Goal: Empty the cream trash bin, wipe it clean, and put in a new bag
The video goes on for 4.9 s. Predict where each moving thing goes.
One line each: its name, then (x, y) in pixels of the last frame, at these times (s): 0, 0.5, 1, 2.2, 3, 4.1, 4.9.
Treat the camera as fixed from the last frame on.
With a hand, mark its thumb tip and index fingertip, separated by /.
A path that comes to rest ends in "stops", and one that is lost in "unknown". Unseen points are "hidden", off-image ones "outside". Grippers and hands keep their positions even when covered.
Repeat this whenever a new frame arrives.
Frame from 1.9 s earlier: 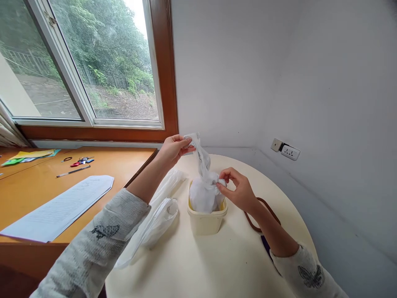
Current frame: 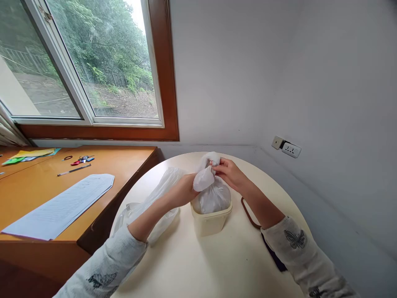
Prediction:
white plastic bag with paper scraps: (210, 186) (213, 175) (209, 175) (210, 169) (213, 170) (209, 173) (203, 173)
left hand: (203, 188)/(205, 190) (201, 196)/(207, 184) (209, 173)/(203, 178) (207, 161)/(204, 169) (217, 181)/(222, 177) (169, 168)/(180, 158) (174, 157)/(175, 164)
right hand: (213, 167)/(212, 165) (223, 141)/(226, 141) unknown

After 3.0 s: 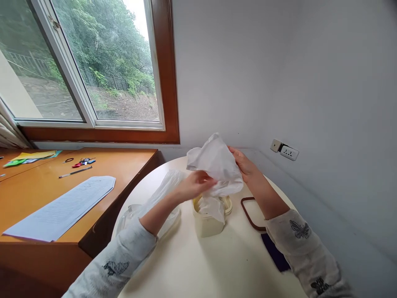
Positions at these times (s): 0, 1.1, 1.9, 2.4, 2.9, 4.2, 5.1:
white plastic bag with paper scraps: (214, 171) (211, 176) (205, 175) (204, 174) (202, 210) (203, 223) (206, 220)
left hand: (218, 182)/(223, 178) (174, 169)/(183, 160) (177, 159)/(178, 166) (158, 158)/(163, 149) (154, 206)/(159, 198) (189, 201)/(187, 197) (204, 222)/(208, 226)
right hand: (224, 155)/(220, 147) (245, 154)/(249, 153) (268, 145)/(269, 141) (226, 183)/(234, 188) (249, 228)/(247, 227) (226, 191)/(216, 190) (229, 199)/(222, 182)

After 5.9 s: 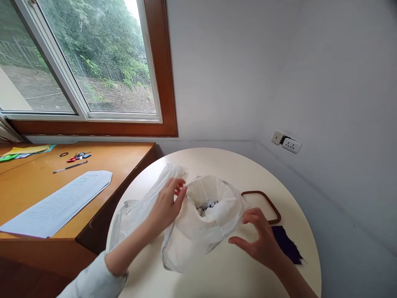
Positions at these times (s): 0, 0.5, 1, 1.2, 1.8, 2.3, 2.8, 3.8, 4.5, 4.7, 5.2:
white plastic bag with paper scraps: (203, 220) (201, 222) (204, 220) (205, 220) (210, 219) (209, 217) (209, 218) (211, 219) stops
left hand: (186, 188)/(186, 186) (200, 176)/(191, 183) (195, 178)/(189, 184) (196, 182)/(191, 186) (192, 194)/(192, 204) (188, 191)/(185, 203) (193, 179)/(191, 173) (193, 196)/(190, 177) (204, 225)/(200, 200) (199, 230)/(198, 202) (224, 221)/(225, 200)
right hand: (231, 236)/(242, 224) (226, 228)/(220, 223) (234, 230)/(225, 230) (234, 228)/(227, 229) (213, 172)/(219, 183) (221, 172)/(231, 181) (215, 169)/(211, 169) (234, 171)/(233, 161) (233, 208)/(232, 214) (235, 209)/(232, 207) (227, 219)/(237, 196)

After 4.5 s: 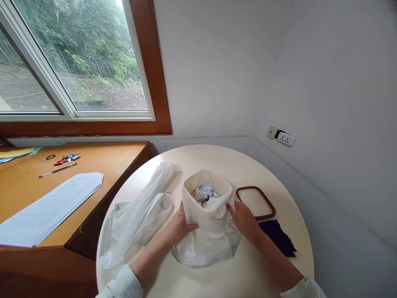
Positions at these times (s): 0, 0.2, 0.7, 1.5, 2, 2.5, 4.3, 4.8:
cream trash bin: (207, 208) (207, 207) (208, 208) (198, 199) (199, 198) (199, 198) (205, 211) (207, 217)
white plastic bag with paper scraps: (207, 219) (206, 219) (207, 219) (199, 210) (206, 201) (206, 201) (207, 220) (206, 226)
left hand: (199, 225)/(195, 199) (193, 230)/(192, 201) (217, 221)/(219, 199) (202, 200)/(198, 199) (202, 200)/(196, 200) (202, 201)/(197, 201) (193, 231)/(194, 200) (188, 193)/(176, 207)
right hand: (228, 205)/(227, 211) (229, 206)/(227, 204) (221, 218)/(231, 194) (220, 188)/(221, 192) (244, 184)/(233, 180) (245, 183)/(234, 180) (227, 199)/(222, 194) (195, 175)/(189, 172)

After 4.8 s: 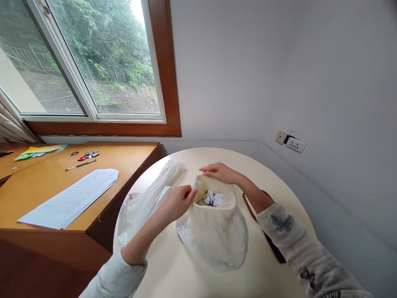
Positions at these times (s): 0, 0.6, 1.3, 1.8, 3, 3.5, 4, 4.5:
left hand: (198, 189)/(187, 200) (195, 191)/(182, 200) (195, 197)/(184, 202) (205, 193)/(207, 188) unknown
right hand: (205, 173)/(199, 170) (217, 175)/(222, 180) (214, 173)/(215, 176) (210, 180)/(207, 176) (216, 183)/(211, 177) (220, 182)/(216, 174) (221, 186)/(216, 175) (244, 177)/(244, 171)

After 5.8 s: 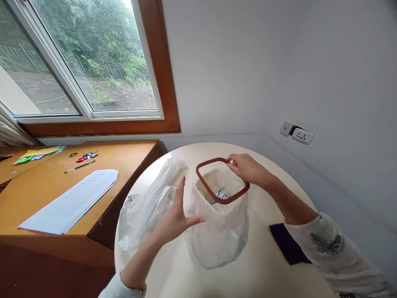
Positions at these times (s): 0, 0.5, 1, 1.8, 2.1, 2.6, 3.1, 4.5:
cream trash bin: (219, 205) (219, 205) (219, 205) (222, 209) (213, 209) (214, 205) (197, 174) (196, 167)
white plastic bag with paper scraps: (218, 219) (218, 219) (218, 219) (220, 223) (215, 226) (217, 220) (201, 189) (197, 177)
brown bin rim ring: (222, 180) (219, 189) (222, 192) (223, 194) (212, 193) (213, 192) (196, 161) (194, 152)
dark purple cloth: (288, 243) (288, 243) (288, 243) (288, 243) (288, 243) (289, 240) (288, 243) (274, 237)
left hand: (204, 216)/(184, 178) (213, 218)/(200, 181) (212, 217)/(206, 191) (202, 204)/(208, 200) (218, 215)/(217, 215) (216, 216)/(212, 217) (211, 169)/(206, 174) (197, 161)/(200, 163)
right hand: (229, 164)/(228, 165) (226, 170)/(226, 171) (228, 173)/(228, 174) (229, 170)/(225, 170) (260, 176)/(254, 170) (275, 238)/(271, 221) (276, 247)/(277, 226) (263, 245)/(265, 224)

